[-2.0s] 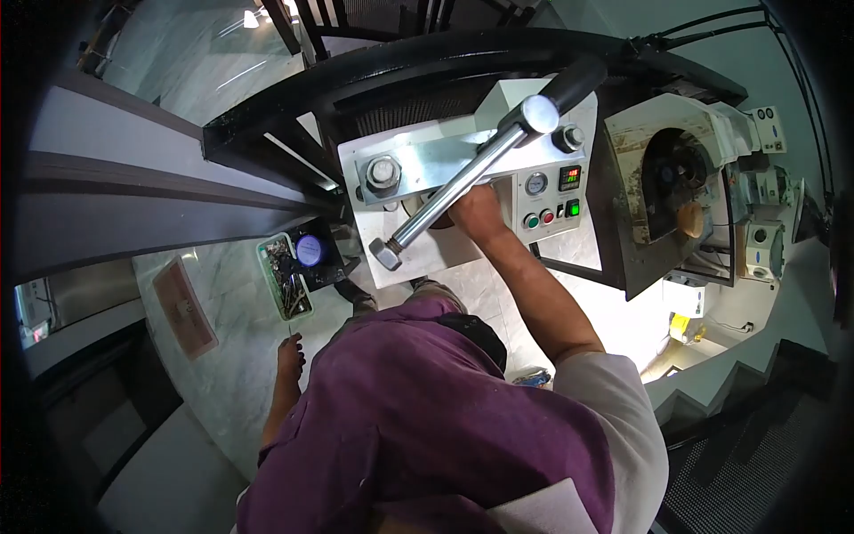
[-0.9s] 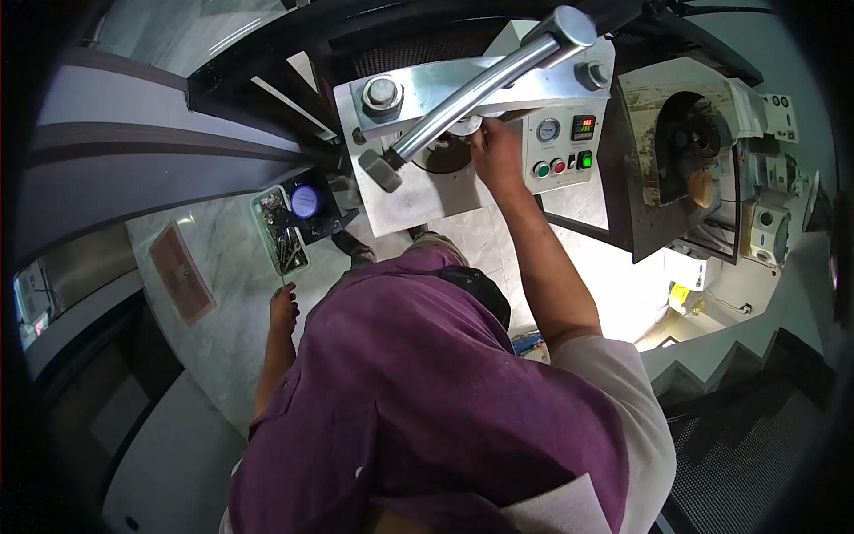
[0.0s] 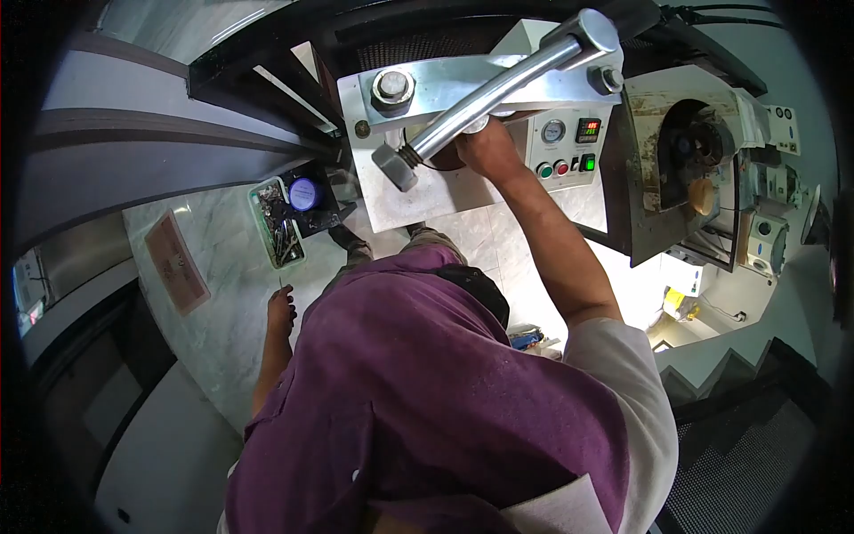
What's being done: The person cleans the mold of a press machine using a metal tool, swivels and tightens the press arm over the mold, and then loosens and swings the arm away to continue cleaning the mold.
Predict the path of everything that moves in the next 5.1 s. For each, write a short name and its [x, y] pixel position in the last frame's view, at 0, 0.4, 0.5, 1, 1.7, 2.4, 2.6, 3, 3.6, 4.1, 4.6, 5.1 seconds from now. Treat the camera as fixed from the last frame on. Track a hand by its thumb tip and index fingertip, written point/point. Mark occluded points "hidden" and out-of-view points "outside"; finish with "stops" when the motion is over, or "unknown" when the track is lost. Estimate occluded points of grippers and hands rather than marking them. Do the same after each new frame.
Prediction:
thin silver metal pick: [282, 284] [285, 291] [283, 289] [271, 275] [281, 291] [274, 283] [281, 296] [288, 303] [285, 292] [284, 284] [283, 293] [280, 294]
left hand: [289, 285]/[291, 286] [293, 292]/[294, 291] [297, 295]/[298, 290] [279, 276]/[283, 276] [287, 292]/[292, 291] [281, 286]/[285, 285] [288, 296]/[292, 296] [296, 302]/[299, 302] [292, 292]/[295, 293] [292, 286]/[295, 286] [291, 294]/[294, 295] [288, 296]/[292, 296]
right hand: [458, 124]/[455, 112] [563, 155]/[545, 154] [560, 155]/[543, 154] [452, 129]/[449, 115] [528, 126]/[514, 127] [448, 127]/[446, 117] [450, 128]/[445, 116] [456, 134]/[452, 120] [474, 128]/[476, 124] [517, 130]/[509, 129] [452, 136]/[450, 123] [527, 127]/[513, 132]

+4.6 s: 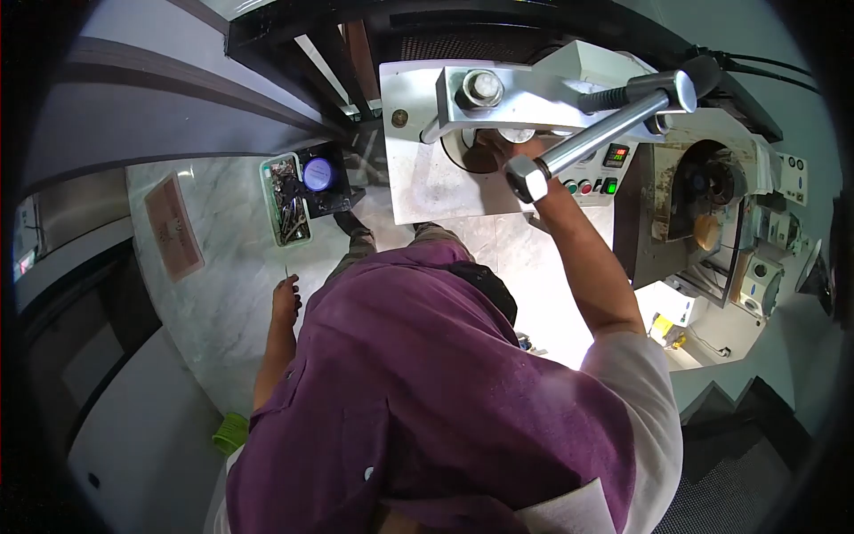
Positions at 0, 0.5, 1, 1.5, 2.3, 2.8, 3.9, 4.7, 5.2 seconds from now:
dark-handled metal scraper: hidden hidden hidden hidden [504, 180] [319, 217] [345, 226] [273, 266] [282, 285]
thin silver metal pick: [287, 272] [283, 273] [285, 257] [292, 271] [294, 211] [348, 195] [374, 185] hidden hidden
left hand: [295, 275]/[297, 276] [292, 276]/[295, 277] [293, 261]/[296, 262] [301, 275]/[302, 274] [316, 214]/[298, 192] [324, 198]/[353, 163] [351, 206]/[389, 186] [284, 262]/[291, 254] [294, 284]/[301, 276]
right hand: [488, 140]/[488, 126] [569, 145]/[553, 147] [574, 151]/[558, 148] [500, 135]/[501, 123] [560, 184]/[537, 181] [376, 235]/[357, 216] [408, 196]/[402, 190] [518, 144]/[522, 129] [488, 137]/[487, 124]

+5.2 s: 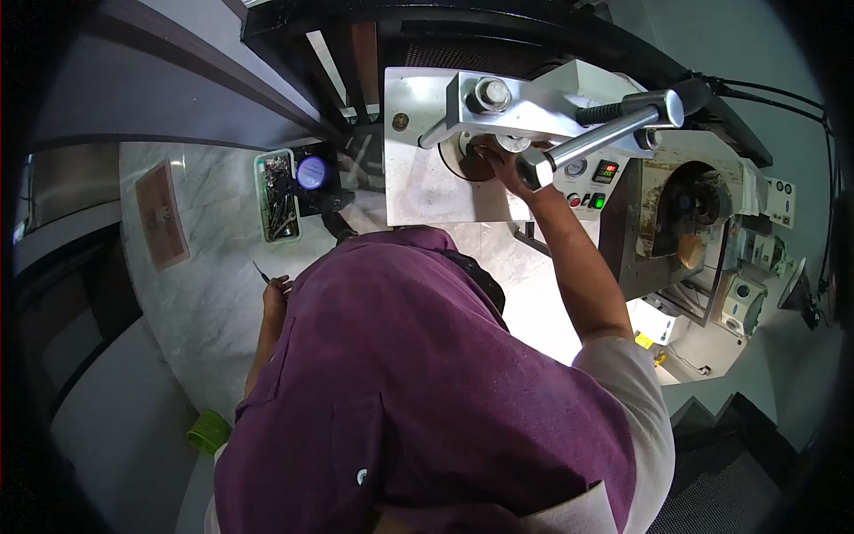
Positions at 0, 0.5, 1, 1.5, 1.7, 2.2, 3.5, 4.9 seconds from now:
dark-handled metal scraper: [268, 280] [267, 280] [260, 281] [257, 274] [253, 268] [251, 263] [256, 275] [256, 275]
left hand: [280, 280]/[287, 273] [278, 279]/[284, 272] [272, 279]/[278, 273] [268, 273]/[275, 267] [265, 269]/[272, 263] [262, 262]/[270, 257] [268, 274]/[275, 269] [268, 275]/[275, 269]
right hand: [485, 147]/[484, 133] [482, 144]/[482, 131] [485, 138]/[489, 131] [486, 138]/[493, 136] [488, 140]/[495, 140] [555, 176]/[544, 174] [490, 136]/[494, 120] [485, 137]/[487, 122]

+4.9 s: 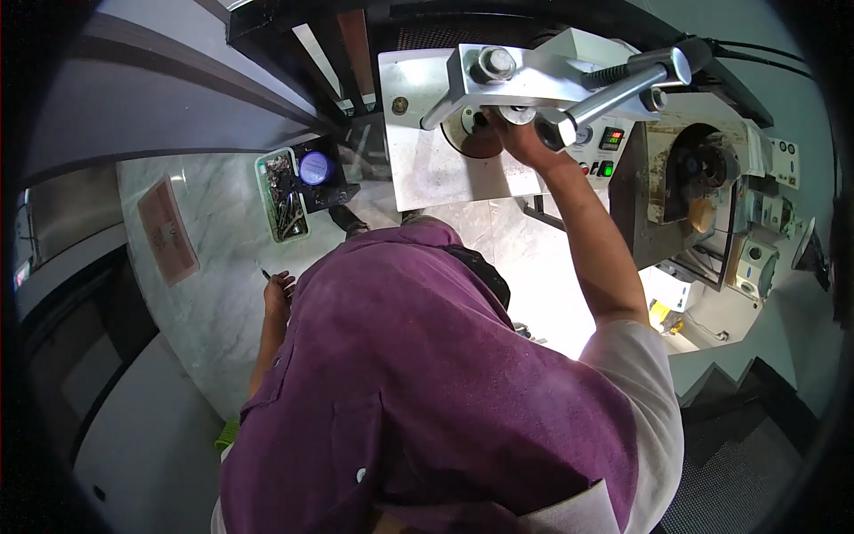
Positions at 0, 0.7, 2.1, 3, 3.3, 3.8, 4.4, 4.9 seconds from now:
right hand: [487, 113]/[488, 97] [485, 112]/[484, 95] [523, 116]/[516, 119] [489, 116]/[484, 103] [504, 107]/[502, 103] [534, 130]/[519, 129] [492, 121]/[491, 107] [483, 115]/[483, 98]

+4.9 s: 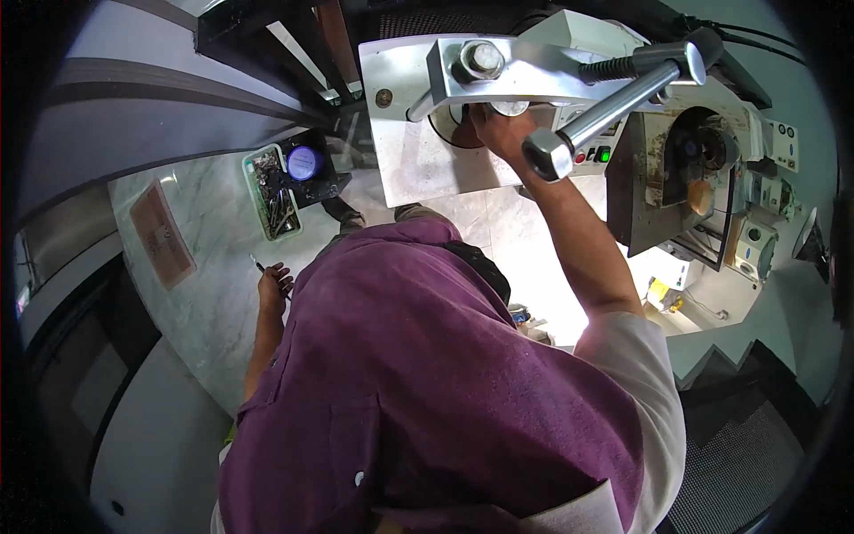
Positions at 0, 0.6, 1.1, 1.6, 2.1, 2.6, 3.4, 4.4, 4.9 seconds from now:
right hand: [473, 104]/[471, 86] [486, 92]/[483, 81] [539, 115]/[525, 116] [483, 114]/[483, 94] [478, 105]/[477, 87] [494, 103]/[487, 99] [482, 103]/[481, 96] [482, 117]/[477, 99] [477, 108]/[475, 98]

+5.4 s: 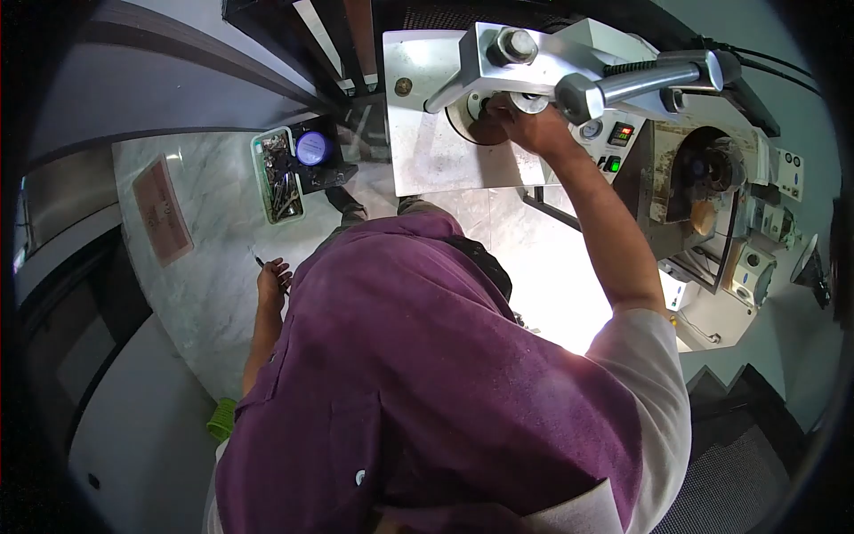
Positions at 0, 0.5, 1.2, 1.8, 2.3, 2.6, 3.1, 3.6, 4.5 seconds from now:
right hand: [493, 108]/[491, 98] [494, 101]/[495, 93] [510, 98]/[510, 98] [539, 119]/[534, 113] [493, 103]/[493, 92] [489, 96]/[492, 83] [492, 88]/[492, 77] [537, 110]/[526, 111] [497, 111]/[497, 101]

